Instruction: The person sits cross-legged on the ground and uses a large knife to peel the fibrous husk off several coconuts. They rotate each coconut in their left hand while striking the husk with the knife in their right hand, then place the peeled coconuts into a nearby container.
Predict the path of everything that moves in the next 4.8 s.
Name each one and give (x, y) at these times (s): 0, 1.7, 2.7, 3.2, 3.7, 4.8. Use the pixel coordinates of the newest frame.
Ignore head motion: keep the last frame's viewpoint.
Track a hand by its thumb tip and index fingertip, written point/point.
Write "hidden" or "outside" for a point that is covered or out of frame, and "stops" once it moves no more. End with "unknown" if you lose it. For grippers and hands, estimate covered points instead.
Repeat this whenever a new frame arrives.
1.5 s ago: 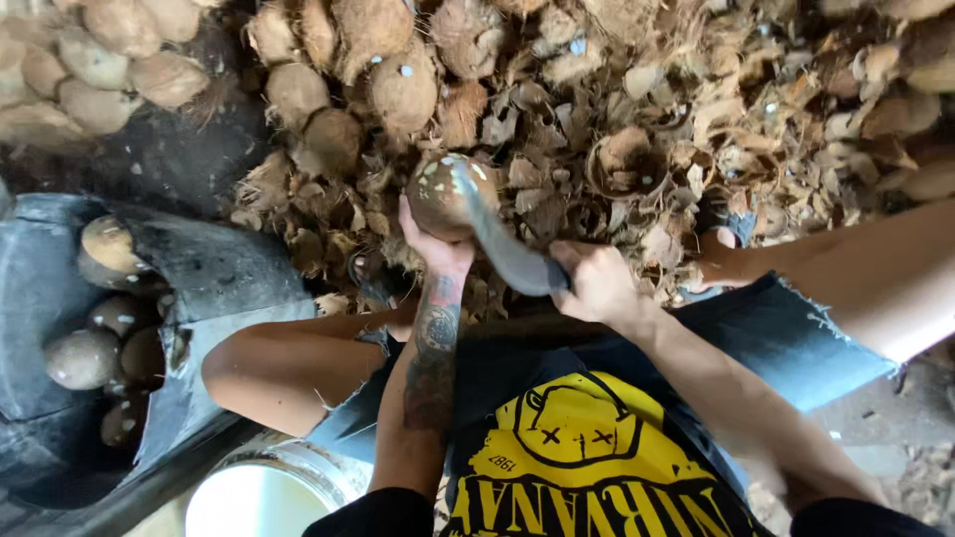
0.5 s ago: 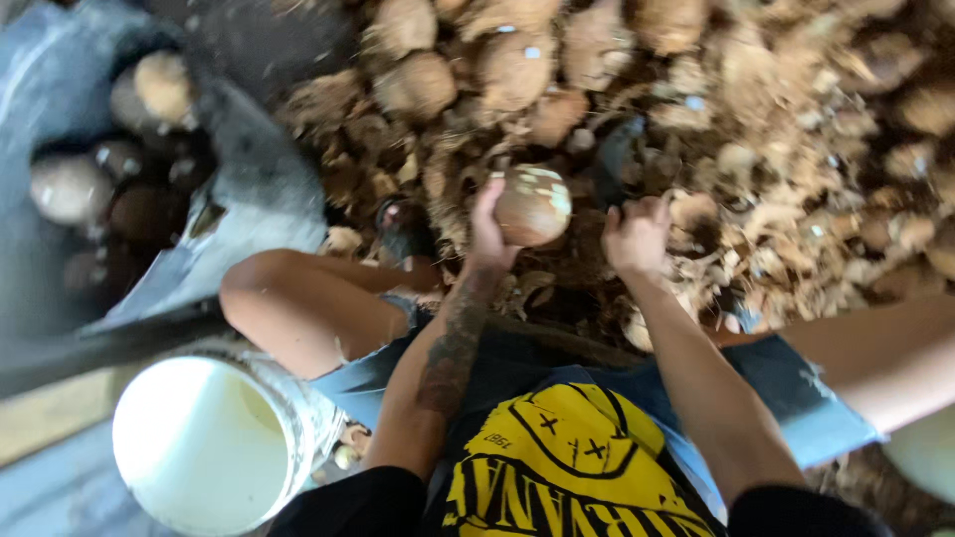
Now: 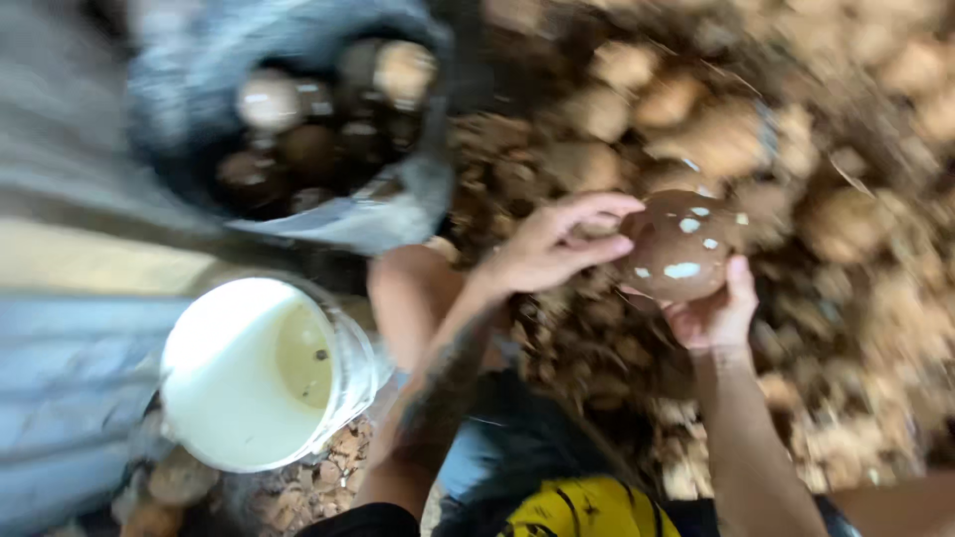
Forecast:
large curved knife: hidden hidden (727, 348) (737, 350) (759, 377) (862, 447)
peeled coconut with white spots: (679, 246) hidden (345, 70) stops
left hand: (627, 255)/(637, 206) (353, 215)/(350, 238) (326, 180)/(316, 199) (517, 113)/(523, 93) (698, 314)/(693, 306) (694, 409)/(712, 396)

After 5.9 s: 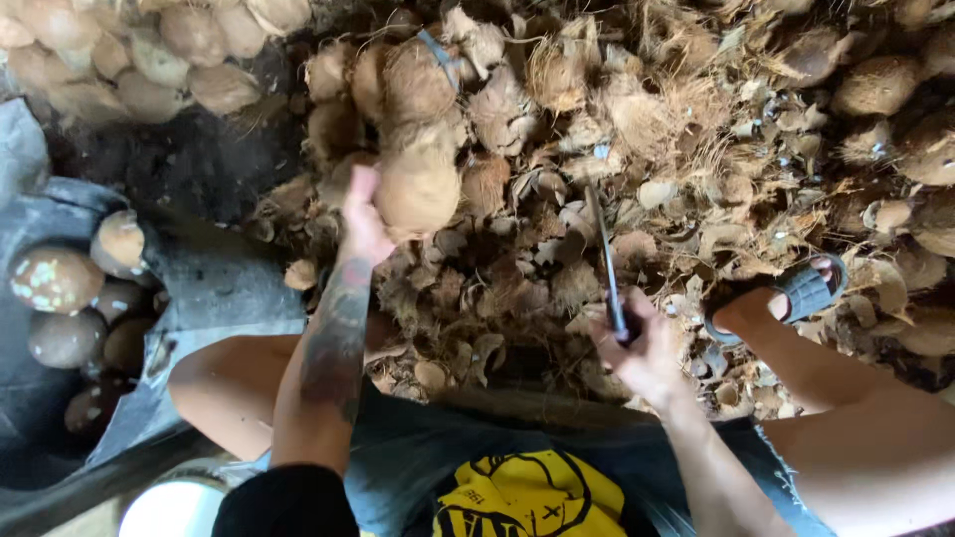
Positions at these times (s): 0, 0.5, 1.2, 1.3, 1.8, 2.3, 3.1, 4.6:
large curved knife: (606, 261) (701, 326) (723, 399) (629, 340) (627, 269) (611, 271) (835, 224) (565, 355)
brown fibrous coconut: (416, 188) (465, 252) (469, 251) (468, 249) (508, 272) (505, 342) (509, 292) (490, 213)
left hand: (388, 176)/(408, 165) (410, 235)/(440, 224) (420, 244)/(437, 232) (417, 248)/(434, 234) (429, 256)/(482, 230) (515, 338)/(544, 279) (466, 256)/(518, 255) (439, 205)/(479, 220)
right hand: (598, 338)/(601, 332) (582, 390)/(596, 403) (536, 372)/(547, 382) (529, 356)/(534, 371) (554, 290)/(569, 263) (540, 313)/(563, 265) (733, 297)/(759, 276) (541, 411)/(548, 408)

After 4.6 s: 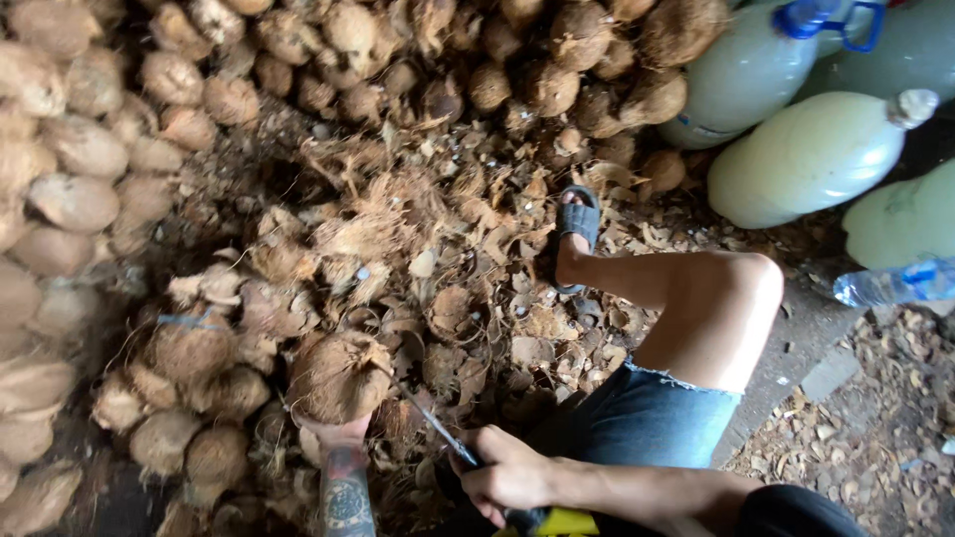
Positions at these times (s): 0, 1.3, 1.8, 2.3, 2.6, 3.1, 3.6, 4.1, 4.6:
large curved knife: (451, 440) (447, 464) (471, 470) (448, 447) (415, 400) (428, 391) (411, 396) (451, 394) (433, 400)
brown fibrous coconut: (339, 379) (373, 372) (375, 371) (378, 367) (382, 372) (364, 370) (378, 373) (363, 382) (382, 381)
left hand: (289, 417)/(340, 390) (333, 383)/(349, 365) (335, 382)/(346, 363) (338, 383)/(360, 372) (341, 378)/(358, 362) (316, 389)/(333, 365) (342, 387)/(356, 369) (328, 388)/(346, 364) (348, 367)/(363, 357)
right hand: (473, 500)/(474, 493) (470, 503)/(465, 481) (472, 487)/(473, 474) (473, 488)/(476, 464) (460, 466)/(469, 455) (473, 460)/(482, 456) (466, 463)/(473, 459) (475, 461)/(497, 474) (476, 453)/(492, 446)

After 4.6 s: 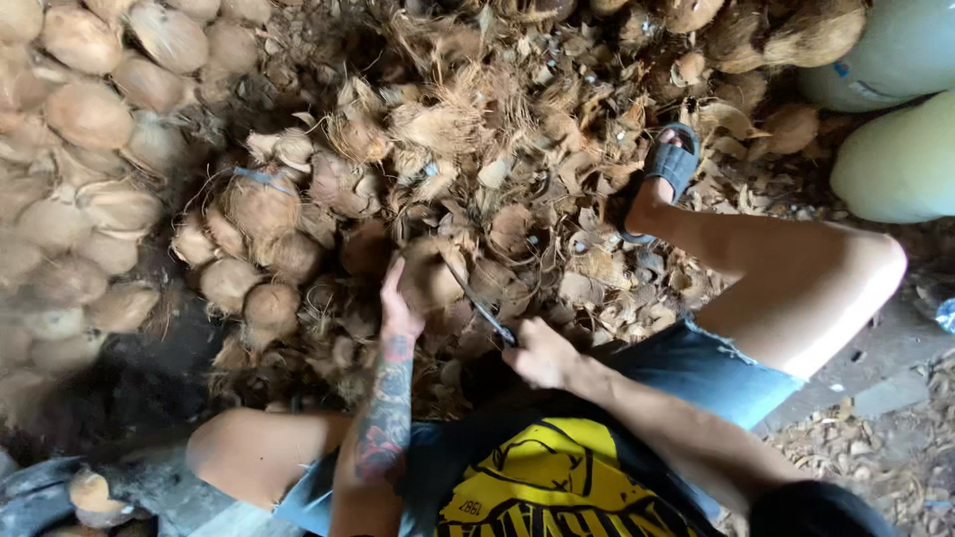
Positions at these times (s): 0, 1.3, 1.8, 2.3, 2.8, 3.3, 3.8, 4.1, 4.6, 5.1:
large curved knife: (477, 303) (516, 365) (563, 376) (559, 380) (542, 391) (528, 376) (499, 313) (617, 327) (504, 383) (486, 387)
brown fibrous coconut: (431, 273) (427, 269) (416, 264) (407, 261) (405, 260) (417, 263) (419, 270) stops
left hand: (403, 251)/(417, 246) (381, 258)/(398, 255) (356, 266)/(380, 261) (359, 267)/(382, 256) (414, 276)/(367, 257) (362, 260)/(384, 253) (372, 268)/(391, 251) (393, 273)/(389, 257) (386, 267)/(400, 260) (378, 270)/(389, 259)
right hand: (508, 362)/(524, 360) (507, 363)/(510, 362) (511, 348)/(509, 356) (505, 355)/(501, 360) (498, 367)/(500, 362) (506, 361)/(515, 360) (504, 367)/(511, 372) (510, 367)/(510, 388) (500, 396)/(501, 388) (499, 394)/(501, 384)

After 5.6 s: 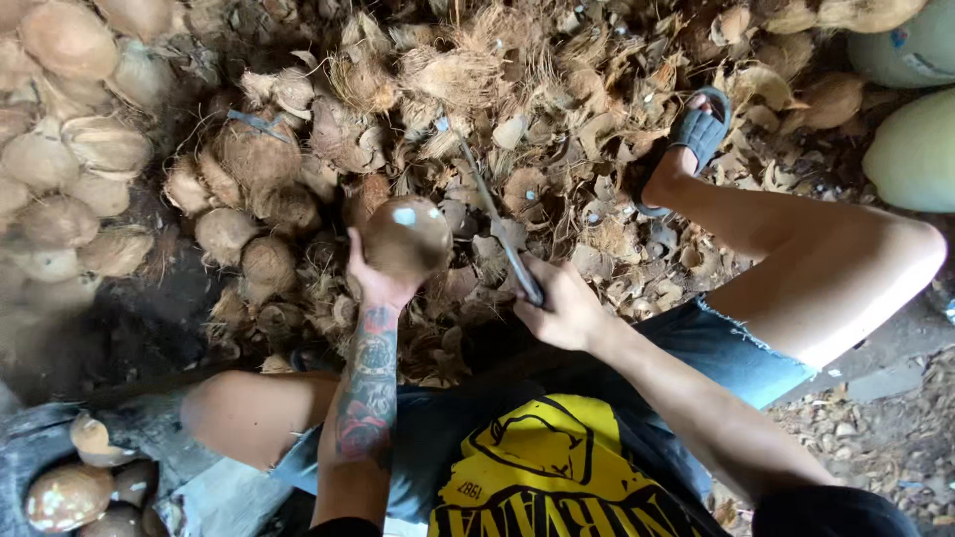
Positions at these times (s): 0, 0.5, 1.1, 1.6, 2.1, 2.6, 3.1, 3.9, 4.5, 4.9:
large curved knife: (500, 231) (478, 262) (484, 273) (483, 266) (496, 274) (494, 277) (470, 279) (492, 262) (469, 262) (497, 285)
brown fibrous coconut: (407, 239) (404, 239) (417, 246) (418, 240) (415, 245) (422, 245) (407, 243) (405, 243) (410, 248) (422, 263)
left hand: (358, 234)/(395, 216) (360, 234)/(387, 224) (375, 239)/(394, 225) (372, 251)/(400, 233) (363, 247)/(394, 223) (372, 236)/(397, 225) (378, 240)/(397, 230) (361, 244)/(384, 229) (371, 242)/(385, 224) (390, 249)/(391, 241)
right hand: (523, 310)/(529, 303) (504, 334)/(521, 336) (507, 332)/(526, 354) (477, 343)/(491, 362) (517, 335)/(532, 351) (508, 327)/(523, 335) (497, 337)/(506, 315) (514, 331)/(533, 354) (513, 337)/(522, 333) (507, 336)/(525, 342)

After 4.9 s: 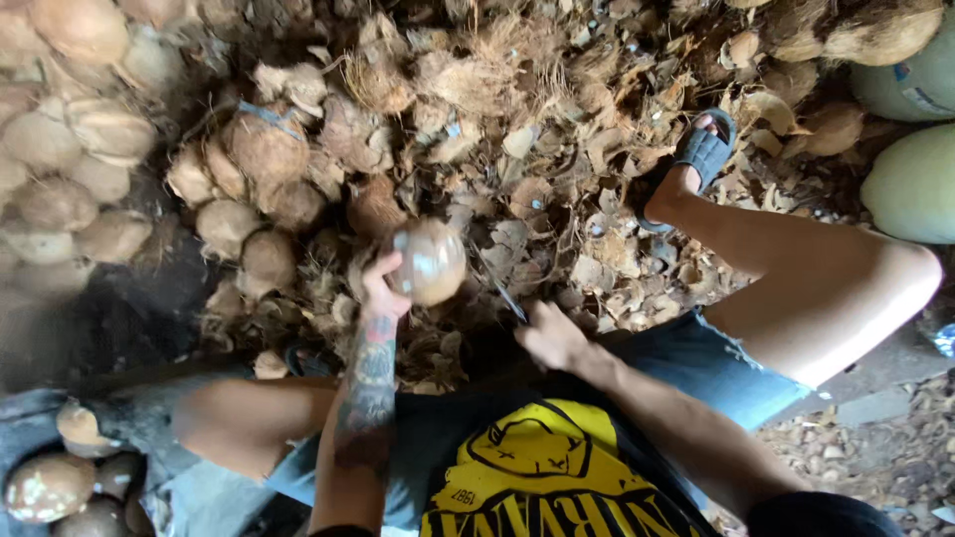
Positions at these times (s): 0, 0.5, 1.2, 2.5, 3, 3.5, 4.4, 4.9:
large curved knife: (500, 286) (495, 302) (582, 428) (516, 276) (459, 283) (491, 311) (454, 289) (509, 339)
brown fibrous coconut: (425, 261) (419, 242) (409, 245) (409, 254) (402, 262) (406, 272) (400, 266) (404, 257)
left hand: (395, 245)/(396, 237) (394, 234)/(406, 229) (368, 244)/(396, 234) (349, 247)/(388, 234) (361, 252)/(380, 249) (357, 255)/(391, 252) (354, 247)/(360, 248) (348, 258)/(381, 245)
right hand: (509, 338)/(526, 345) (507, 348)/(517, 349) (496, 384)/(505, 376) (517, 331)/(521, 327) (491, 341)/(500, 342) (508, 337)/(518, 342) (486, 368)/(502, 383) (486, 394)/(492, 400)

